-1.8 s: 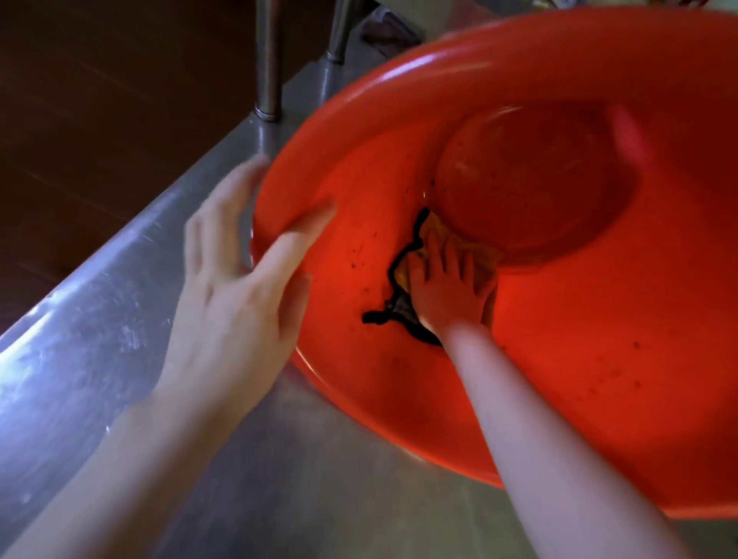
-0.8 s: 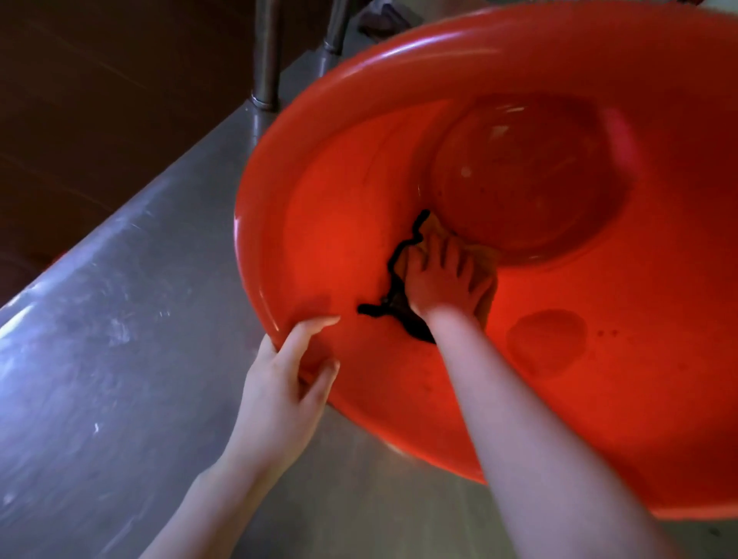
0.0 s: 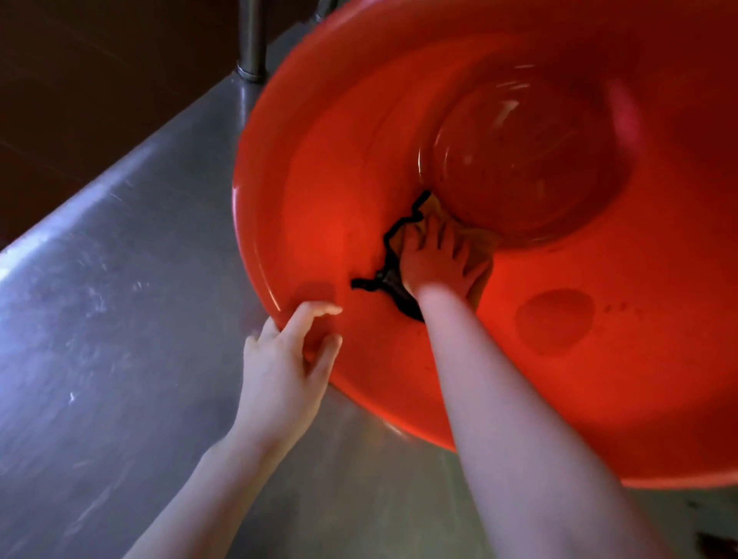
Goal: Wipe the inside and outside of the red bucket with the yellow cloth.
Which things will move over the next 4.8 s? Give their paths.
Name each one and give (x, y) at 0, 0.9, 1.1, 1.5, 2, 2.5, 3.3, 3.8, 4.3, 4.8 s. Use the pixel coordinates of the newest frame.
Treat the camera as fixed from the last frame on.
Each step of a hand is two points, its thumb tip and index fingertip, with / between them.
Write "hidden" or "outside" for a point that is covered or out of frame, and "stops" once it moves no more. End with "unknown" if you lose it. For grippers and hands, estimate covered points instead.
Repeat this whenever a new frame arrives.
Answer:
red bucket with wire handle: (525, 231) (523, 214) (526, 223) (510, 204) (518, 225) (510, 210) (516, 225) (512, 231) (515, 223) (501, 208)
yellow cloth with dark backing: (432, 256) (396, 332) (427, 281) (386, 312) (423, 246) (427, 281) (386, 323) (421, 245) (432, 250) (420, 274)
left hand: (339, 335)/(348, 308) (323, 335)/(330, 284) (332, 340)/(336, 290) (321, 340)/(328, 282) (305, 306)/(302, 227) (302, 318)/(309, 275) (314, 344)/(331, 301) (294, 325)/(301, 291) (299, 259)/(305, 227) (286, 305)/(288, 234)
right hand: (412, 230)/(435, 218) (355, 313)/(380, 272) (401, 256)/(428, 234) (348, 301)/(378, 261) (397, 226)/(420, 208) (390, 267)/(409, 235) (344, 312)/(374, 269) (398, 221)/(421, 203) (407, 228)/(429, 209) (391, 260)/(413, 227)

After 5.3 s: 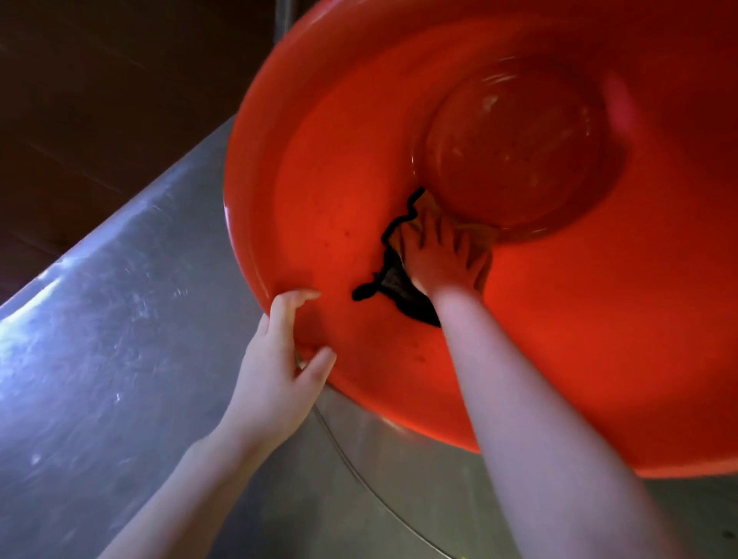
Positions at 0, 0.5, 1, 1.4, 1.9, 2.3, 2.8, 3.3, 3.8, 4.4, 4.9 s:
red bucket with wire handle: (513, 225) (493, 205) (573, 170) (656, 222) outside outside (646, 92) (650, 42) (636, 78) (654, 77) (642, 99)
yellow cloth with dark backing: (432, 256) (388, 263) (338, 283) (410, 299) (367, 285) (458, 285) (436, 153) (389, 171) (479, 154) (346, 197) (481, 245)
left hand: (327, 348)/(322, 301) (323, 329)/(312, 277) (287, 286)/(288, 219) (303, 270)/(302, 138) (354, 94)/outside outside outside outside outside outside outside
right hand: (406, 231)/(431, 215) (368, 232)/(394, 204) (296, 258)/(331, 196) (396, 265)/(417, 251) (351, 240)/(381, 187) (484, 283)/(489, 229) (422, 187)/(426, 129) (372, 229)/(347, 208) (461, 173)/(472, 109) (327, 189)/(327, 167) (453, 242)/(442, 246)

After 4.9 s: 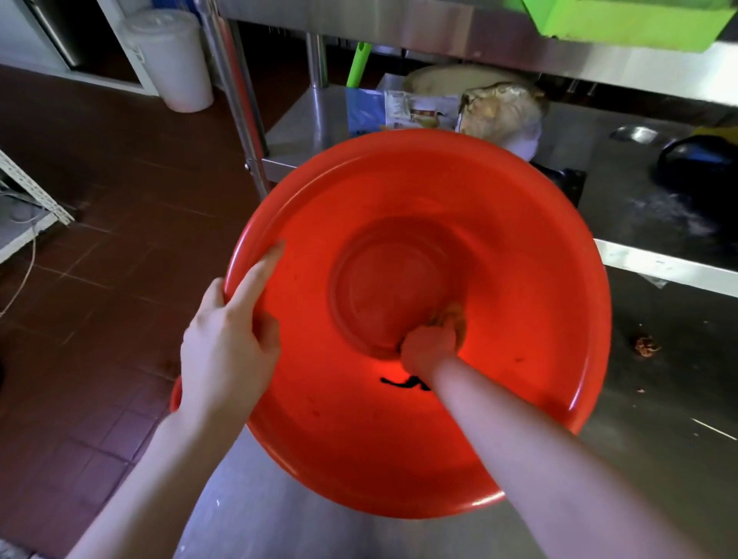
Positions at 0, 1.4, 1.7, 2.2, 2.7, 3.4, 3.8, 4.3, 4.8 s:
red bucket with wire handle: (421, 317) (426, 340) (433, 335) (454, 343) (462, 339) (464, 324) (457, 316) (445, 329) (381, 315)
yellow cloth with dark backing: (438, 337) (442, 305) (412, 348) (367, 336) (407, 302) (409, 284) (381, 291) (409, 326) (440, 342)
left hand: (262, 315)/(276, 237) (274, 313)/(298, 245) (277, 315)/(301, 247) (283, 325)/(312, 253) (285, 328)/(313, 253) (293, 331)/(321, 254) (287, 320)/(312, 243) (274, 330)/(287, 255) (264, 338)/(268, 258)
right hand: (413, 343)/(412, 341) (439, 301)/(459, 265) (413, 362)/(445, 321) (394, 314)/(387, 303) (390, 308)/(394, 272) (388, 284)/(382, 249) (362, 290)/(359, 259) (399, 328)/(389, 319) (522, 289)/(478, 275)

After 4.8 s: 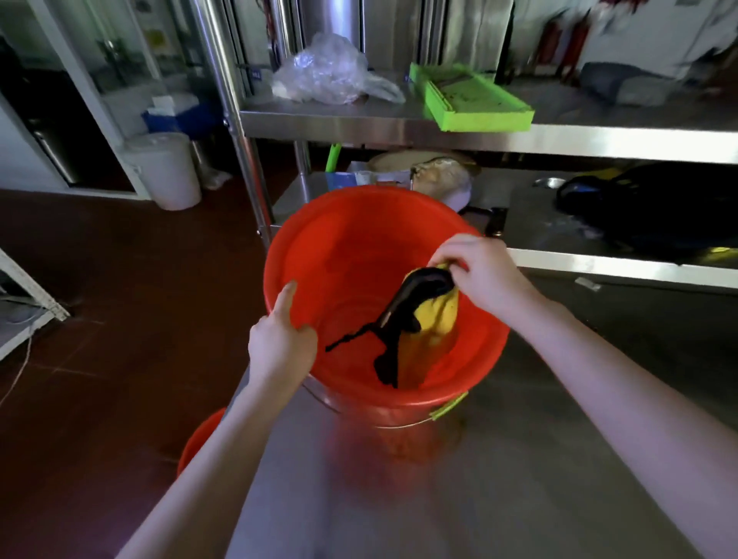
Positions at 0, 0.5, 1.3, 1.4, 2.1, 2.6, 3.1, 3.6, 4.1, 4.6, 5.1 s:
red bucket with wire handle: (375, 305) (370, 338) (372, 368) (378, 376) (413, 424) (395, 403) (428, 402) (403, 402) (387, 386) (402, 366) (388, 390)
yellow cloth with dark backing: (417, 317) (502, 254) (699, 199) outside (395, 339) (446, 358) (374, 343) (445, 343) (483, 350) (376, 318) (415, 326)
left hand: (296, 329)/(293, 276) (352, 366)/(320, 313) (386, 295)/(381, 269) (375, 282)/(375, 263) (343, 311)/(322, 271) (342, 300)/(325, 255) (340, 302)/(332, 257) (344, 289)/(339, 248) (309, 269)/(301, 243) (331, 325)/(323, 279) (317, 290)/(311, 262)
right hand: (461, 271)/(433, 267) (594, 187)/(546, 167) outside outside (389, 325)/(373, 329) (418, 372)/(415, 320) (339, 335)/(340, 295) (409, 323)/(412, 290) (464, 331)/(465, 304) (336, 322)/(337, 279) (372, 317)/(372, 282)

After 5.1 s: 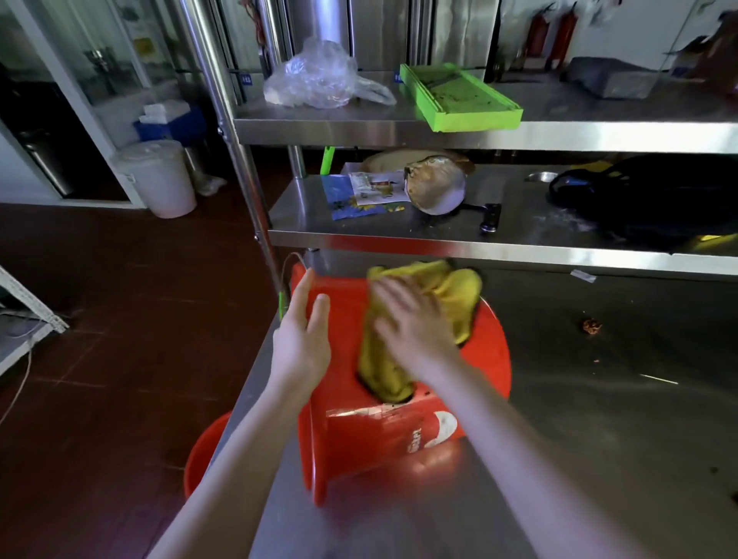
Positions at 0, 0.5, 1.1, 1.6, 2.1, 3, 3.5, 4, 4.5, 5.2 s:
red bucket with wire handle: (392, 386) (375, 390) (374, 386) (394, 374) (424, 386) (407, 369) (412, 357) (420, 336) (405, 360) (406, 366)
yellow cloth with dark backing: (415, 323) (446, 328) (456, 333) (357, 321) (391, 337) (417, 335) (394, 322) (409, 305) (362, 329) (369, 340)
left hand: (319, 292)/(312, 264) (286, 281)/(294, 266) (287, 274)/(294, 261) (301, 353)/(283, 312) (329, 292)/(322, 265) (330, 262)/(324, 249) (327, 248)/(320, 242) (336, 312)/(320, 278) (305, 278)/(301, 257) (306, 264)/(307, 254)
right hand: (373, 316)/(371, 281) (425, 308)/(422, 286) (434, 315)/(435, 288) (314, 318)/(315, 280) (352, 341)/(350, 294) (390, 346)/(386, 296) (356, 340)/(355, 293) (379, 307)/(378, 268) (322, 343)/(319, 292) (329, 363)/(329, 311)

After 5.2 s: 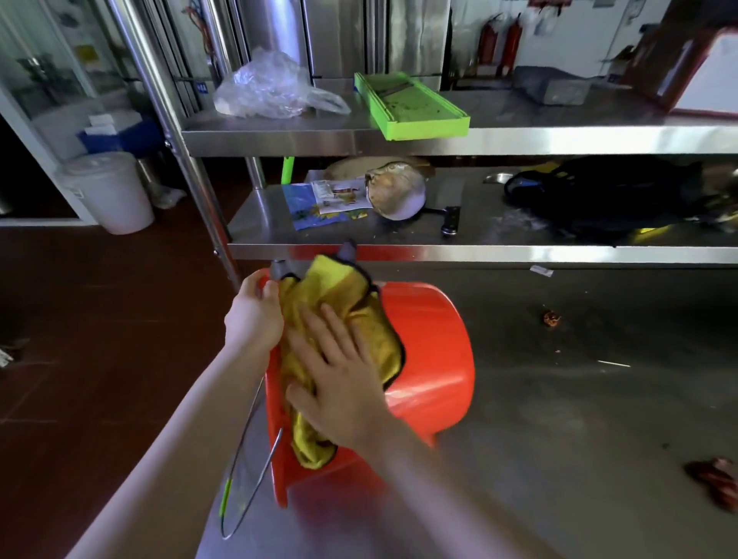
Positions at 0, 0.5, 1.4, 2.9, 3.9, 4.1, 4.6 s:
red bucket with wire handle: (375, 375) (366, 357) (323, 377) (289, 390) (286, 401) (308, 390) (288, 410)
yellow cloth with dark backing: (334, 352) (406, 322) (388, 343) (360, 345) (337, 347) (267, 385) (261, 400)
left hand: (266, 278)/(267, 267) (290, 332)/(275, 302) (245, 283)/(244, 289) (202, 307)/(184, 278) (193, 344)/(200, 324) (189, 330)/(188, 315) (153, 314)/(167, 328)
right hand: (294, 379)/(291, 326) (374, 317)/(390, 274) (346, 344)/(349, 299) (313, 353)/(312, 307) (289, 347)/(283, 306) (219, 426)/(203, 362) (208, 442)/(194, 382)

